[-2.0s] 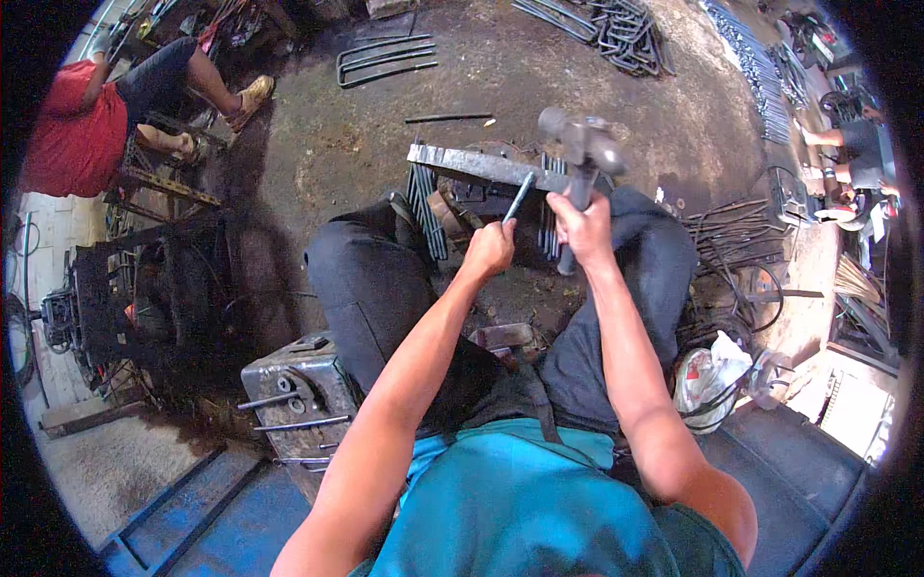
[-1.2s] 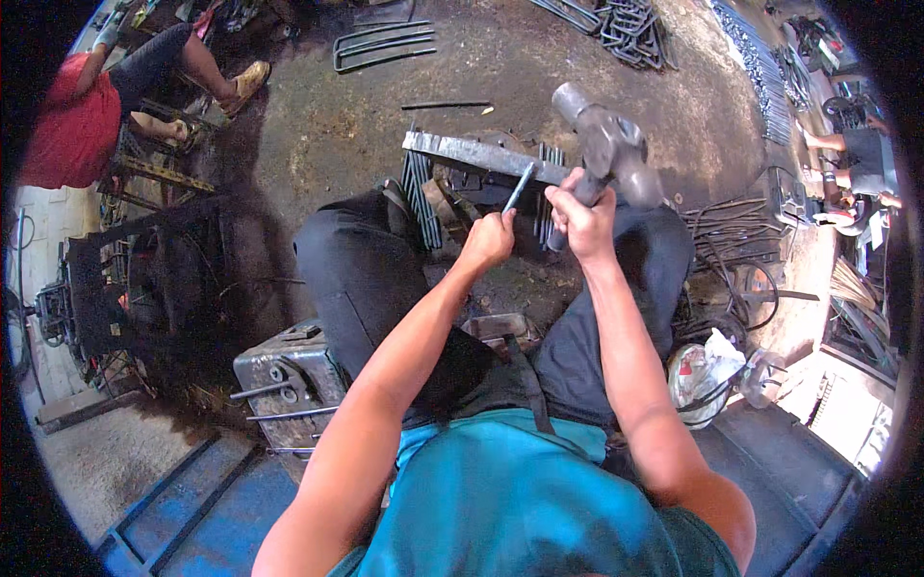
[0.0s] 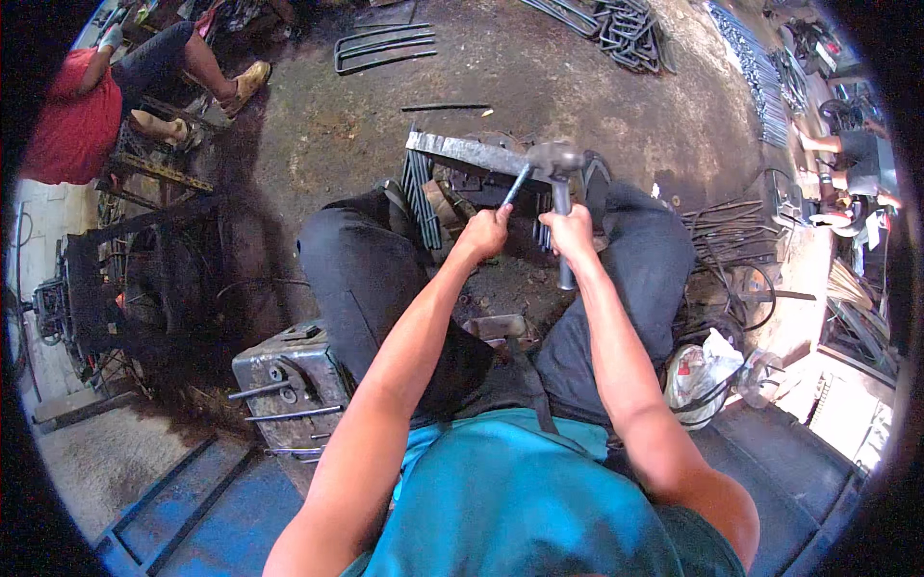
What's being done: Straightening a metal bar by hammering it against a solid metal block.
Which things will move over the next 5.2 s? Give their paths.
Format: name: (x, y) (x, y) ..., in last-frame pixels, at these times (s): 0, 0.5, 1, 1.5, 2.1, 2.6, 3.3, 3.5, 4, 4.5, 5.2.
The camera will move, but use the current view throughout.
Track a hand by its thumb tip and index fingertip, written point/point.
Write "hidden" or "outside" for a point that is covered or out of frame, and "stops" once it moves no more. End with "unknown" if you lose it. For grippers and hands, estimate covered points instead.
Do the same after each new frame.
ball-peen hammer with metal handle: (560, 190) (622, 143) (569, 200) (599, 136) (564, 188) (577, 184) (575, 177) (572, 193) (583, 150) (574, 192) (567, 198)
left hand: (509, 206)/(497, 228) (502, 209)/(489, 227) (501, 208)/(487, 224) (501, 208)/(486, 226) (500, 206)/(484, 226) (502, 206)/(487, 224) (503, 206)/(486, 223) (503, 207)/(485, 224) (484, 215)/(477, 213) (486, 223)/(482, 219) (493, 220)/(483, 222)
right hand: (543, 218)/(552, 224) (561, 168)/(579, 173) (550, 229)/(561, 233) (569, 171)/(583, 184) (558, 219)/(568, 222) (562, 214)/(572, 217) (565, 197)/(572, 200) (564, 223)/(571, 226) (573, 187)/(583, 189) (564, 221)/(572, 220) (545, 216)/(561, 221)

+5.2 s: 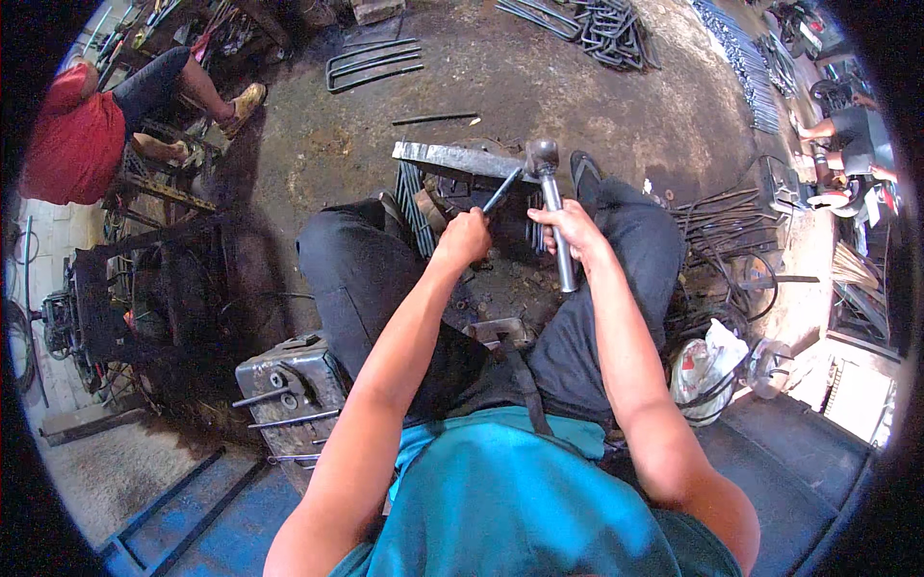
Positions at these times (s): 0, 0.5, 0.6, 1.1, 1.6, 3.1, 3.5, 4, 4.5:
ball-peen hammer with metal handle: (552, 193) (553, 171) (564, 165) (553, 189) (538, 193) (534, 184) (535, 187) (555, 181) (564, 173)
right hand: (531, 212)/(548, 217) (525, 199)/(546, 207) (524, 196)/(548, 200) (531, 221)/(546, 217) (518, 217)/(533, 218) (516, 215)/(529, 214) (518, 215)/(532, 209) (523, 214)/(538, 208) (531, 209)/(546, 203)

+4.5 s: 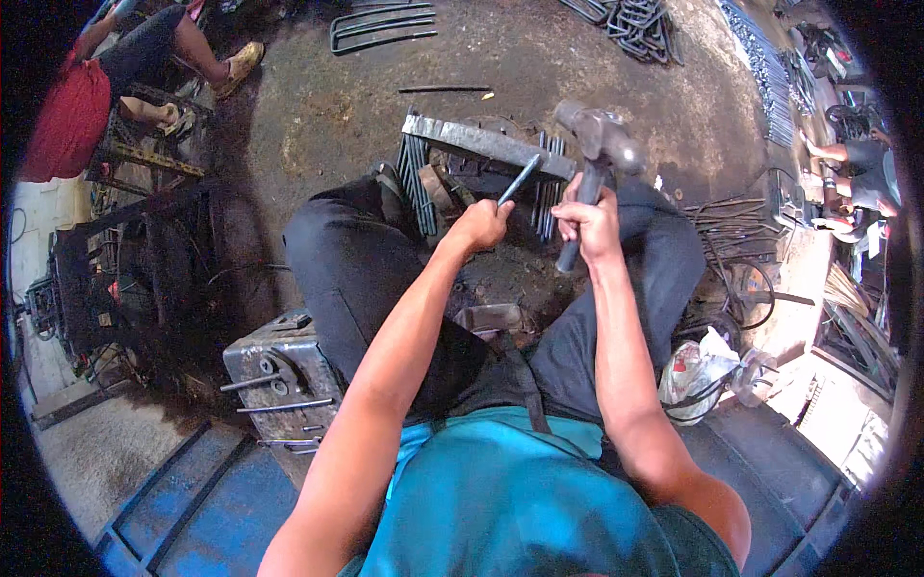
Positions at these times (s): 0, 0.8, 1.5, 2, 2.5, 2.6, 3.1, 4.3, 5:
ball-peen hammer with metal handle: (592, 173) (563, 185) (567, 184) (565, 187) (563, 183) (564, 185) (564, 192) (559, 223) (558, 275)
dark round metal bar: (504, 199) (507, 198) (506, 199) (499, 178) (578, 185) (596, 198) (644, 229) (705, 259) (702, 291)
left hand: (509, 202)/(492, 220) (512, 204)/(493, 220) (512, 205)/(492, 221) (500, 167)/(496, 211) (581, 187)/(577, 232) (602, 207)/(591, 246) (661, 256)/(639, 263) (726, 243)/(686, 255) (734, 187)/(686, 283)
right hand: (552, 207)/(569, 203) (544, 214)/(555, 208) (549, 218)/(558, 216) (564, 182)/(556, 210) (566, 174)/(552, 207) (566, 176)/(553, 209) (564, 176)/(550, 208) (560, 178)/(543, 207) (563, 176)/(542, 206)

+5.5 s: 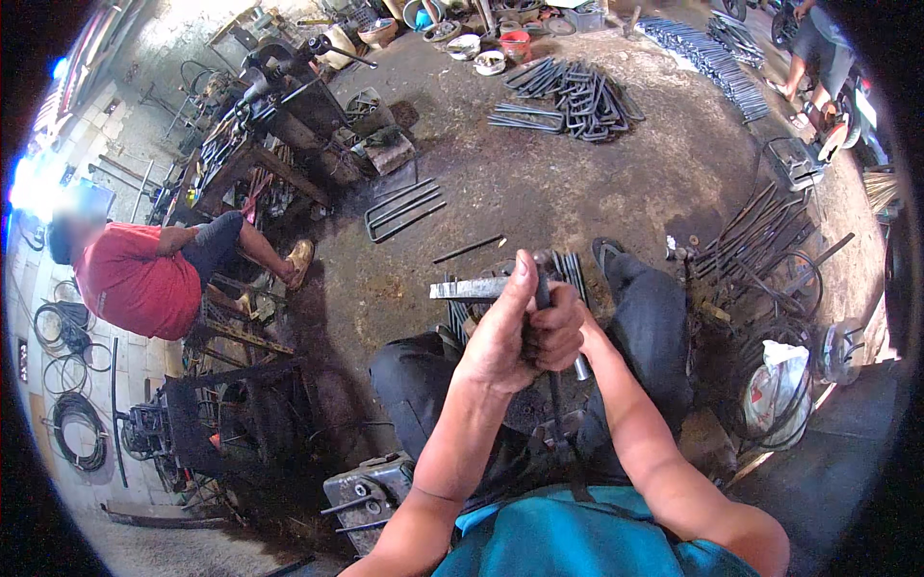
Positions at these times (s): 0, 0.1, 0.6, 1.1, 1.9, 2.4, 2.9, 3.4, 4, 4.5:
ball-peen hammer with metal handle: (577, 358) (579, 358) (556, 293) (567, 282) (562, 281) (561, 280) (561, 290) (562, 283) (560, 290) (565, 283)
dark round metal bar: (547, 325) (553, 324) (501, 386) (525, 363) (525, 314) (523, 317) (531, 317) (536, 318) (534, 329) (529, 325)
left hand: (504, 251)/(529, 326) (511, 248)/(535, 320) (511, 334)/(515, 347) (538, 329)/(538, 340) (525, 322)/(516, 325) (523, 323)/(515, 324) (532, 322)/(523, 328) (539, 321)/(531, 327) (542, 319)/(535, 330) (539, 313)/(536, 332)
right hand: (550, 288)/(548, 316) (552, 286)/(549, 313) (552, 286)/(550, 298) (558, 287)/(567, 297) (550, 302)/(561, 308) stops

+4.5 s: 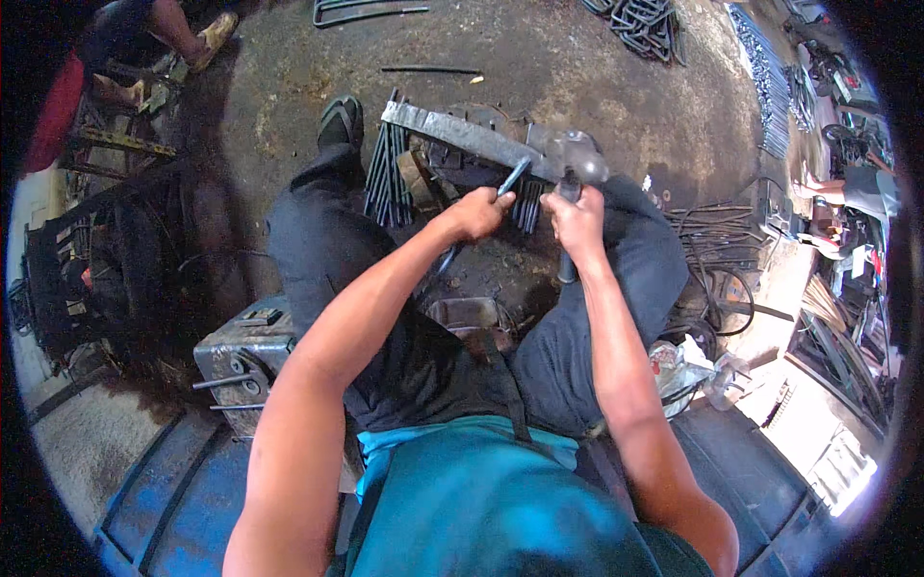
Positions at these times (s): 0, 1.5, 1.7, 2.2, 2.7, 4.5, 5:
left hand: (515, 195)/(496, 212) (511, 177)/(500, 218) (510, 174)/(498, 212) (511, 171)/(500, 214) (514, 183)/(493, 209) (508, 173)/(498, 217) (508, 185)/(500, 219)

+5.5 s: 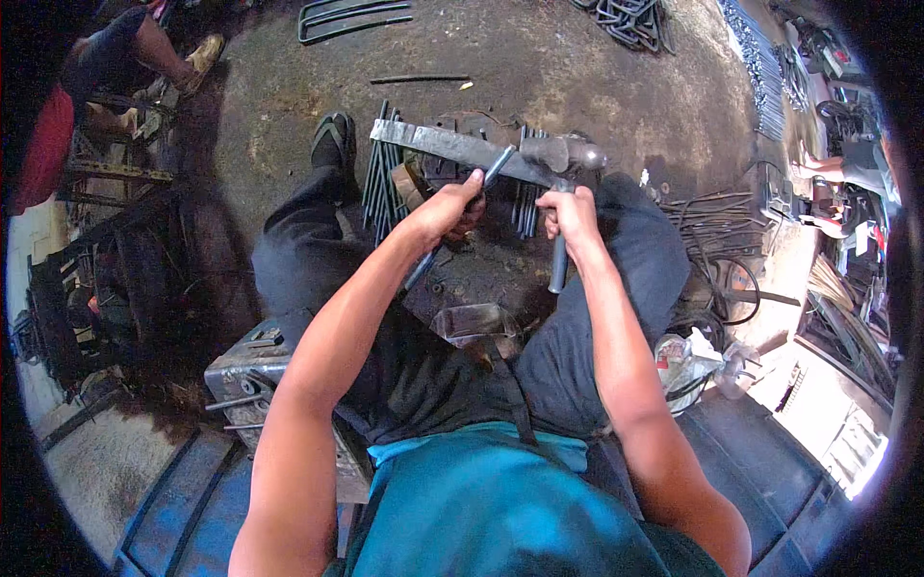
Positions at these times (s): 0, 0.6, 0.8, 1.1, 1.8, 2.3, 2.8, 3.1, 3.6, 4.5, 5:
dark round metal bar: (471, 199) (471, 201) (473, 202) (475, 201) (476, 201) (479, 194) (480, 195) (481, 191) (488, 189) stops
right hand: (542, 200)/(552, 203) (542, 197)/(553, 203) (541, 198)/(552, 205) (538, 198)/(549, 207) (528, 194)/(535, 205) (530, 190)/(539, 198) (540, 194)/(545, 189) (534, 191)/(540, 187) (538, 183)/(546, 175) (536, 195)/(542, 193) (539, 190)/(546, 183)

